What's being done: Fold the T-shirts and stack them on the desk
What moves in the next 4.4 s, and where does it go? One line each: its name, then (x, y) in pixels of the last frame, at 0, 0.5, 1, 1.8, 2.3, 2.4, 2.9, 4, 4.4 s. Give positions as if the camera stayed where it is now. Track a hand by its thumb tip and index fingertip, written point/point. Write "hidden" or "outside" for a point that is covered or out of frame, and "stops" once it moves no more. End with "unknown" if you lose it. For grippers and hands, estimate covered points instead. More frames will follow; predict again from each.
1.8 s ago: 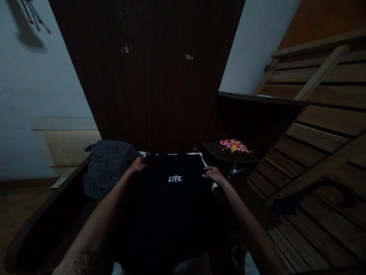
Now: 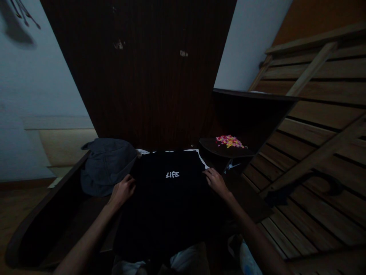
left hand: (134, 185)/(136, 184) (152, 181)/(150, 180) (154, 176)/(152, 175) (161, 164)/(160, 167) (161, 162)/(159, 160) (155, 160)/(154, 158) (144, 160)/(141, 155) (145, 154)/(146, 154) (156, 149)/(156, 149)
right hand: (208, 176)/(200, 174) (196, 176)/(194, 176) (189, 175)/(192, 175) (182, 162)/(183, 164) (179, 163)/(179, 160) (183, 160)/(182, 158) (193, 158)/(196, 153) (193, 151)/(193, 151) (181, 149)/(180, 149)

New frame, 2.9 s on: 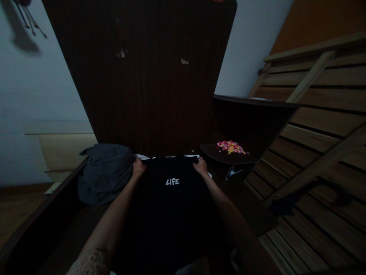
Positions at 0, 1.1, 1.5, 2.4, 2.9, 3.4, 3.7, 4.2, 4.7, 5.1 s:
black T-shirt with yellow and white print: (170, 210) (169, 211) (169, 210) (168, 212) (167, 213) (161, 215) (157, 214) (156, 214) (163, 213) (162, 214)
left hand: (144, 166)/(141, 160) (145, 159)/(146, 160) (156, 155)/(156, 155) (167, 159)/(169, 157) (165, 164)/(167, 161) (159, 155)/(161, 157) (151, 144)/(154, 144) (146, 142)/(149, 142) (156, 148)/(158, 148) (167, 153)/(166, 152)
right hand: (194, 164)/(197, 159) (194, 157)/(193, 157) (182, 155)/(181, 155) (171, 159)/(167, 160) (173, 162)/(169, 161) (170, 161)/(161, 157) (171, 155)/(172, 152) (179, 152)/(181, 152) (185, 143)/(184, 143) (175, 151)/(169, 146)

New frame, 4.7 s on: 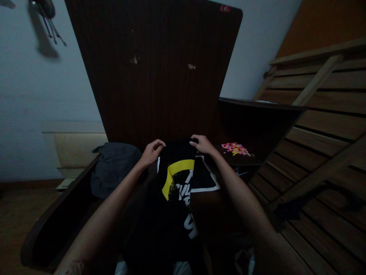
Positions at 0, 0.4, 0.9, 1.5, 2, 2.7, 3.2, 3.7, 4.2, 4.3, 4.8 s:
black T-shirt with yellow and white print: (169, 209) (169, 210) (168, 210) (169, 211) (172, 211) (167, 208) (163, 188) (172, 173) (178, 175) (179, 175) (175, 174)
left hand: (163, 147)/(165, 148) (173, 152)/(173, 151) (176, 152)/(167, 149) (173, 155)/(165, 155) (173, 193)/(170, 191) (160, 185)/(158, 189) (152, 157)/(151, 162) (164, 155)/(160, 162) (172, 163)/(172, 172) (172, 164)/(173, 170) (167, 161)/(165, 164)
right hand: (190, 143)/(190, 143) (181, 150)/(175, 146) (176, 152)/(173, 150) (175, 150)/(180, 151) (177, 147)/(181, 149) (181, 146)/(185, 148) (191, 129)/(195, 133) (192, 106)/(196, 107) (195, 110)/(200, 112) (197, 111)/(201, 112) (202, 110)/(207, 114)

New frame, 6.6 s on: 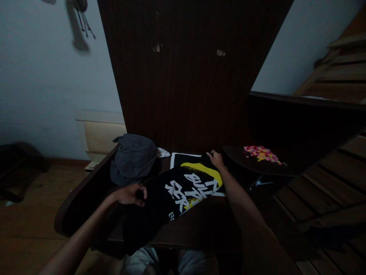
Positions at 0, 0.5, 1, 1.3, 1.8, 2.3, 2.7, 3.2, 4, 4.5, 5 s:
left hand: (142, 206)/(145, 201) (131, 195)/(132, 195) (133, 199)/(133, 180) (127, 196)/(127, 179) (144, 207)/(136, 208) (122, 190)/(120, 187) (125, 186)/(123, 186) (124, 183)/(120, 179) (129, 211)/(127, 190) (131, 211)/(133, 198) (134, 228)/(137, 202)
right hand: (207, 154)/(209, 154) (207, 156)/(210, 155) (179, 168)/(177, 168) (181, 171)/(177, 169) (180, 174)/(179, 168) (182, 173)/(180, 165) (182, 171)/(179, 165) (184, 165)/(183, 165) (184, 164)/(181, 162) (183, 165)/(181, 160) (186, 164)/(186, 160)

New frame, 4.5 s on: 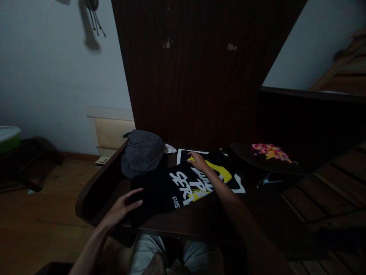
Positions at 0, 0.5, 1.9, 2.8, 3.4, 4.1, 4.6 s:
left hand: (141, 201)/(143, 190) (145, 217)/(146, 193) (132, 181)/(128, 176) (134, 180)/(131, 182) (134, 180)/(134, 180) (135, 178)/(133, 180) (137, 177)/(134, 179)
right hand: (189, 161)/(188, 156) (192, 160)/(192, 157) (198, 162)/(199, 157) (194, 159)/(193, 160) (190, 161)/(191, 162) (190, 160)/(190, 160) (189, 159)/(188, 158)

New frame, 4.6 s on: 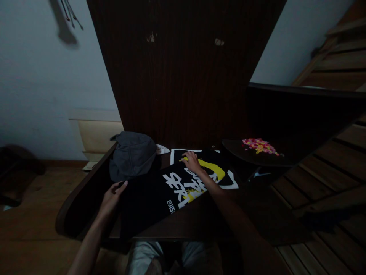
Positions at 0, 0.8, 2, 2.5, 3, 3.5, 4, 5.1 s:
black T-shirt with yellow and white print: (172, 189) (161, 189) (165, 195) stops
right hand: (183, 159)/(181, 158) (191, 160)/(190, 155) (220, 168)/(219, 168) (218, 170)/(220, 164) (174, 167)/(175, 166) (177, 170)/(177, 171) (177, 167)/(177, 165) (170, 178)/(169, 170)

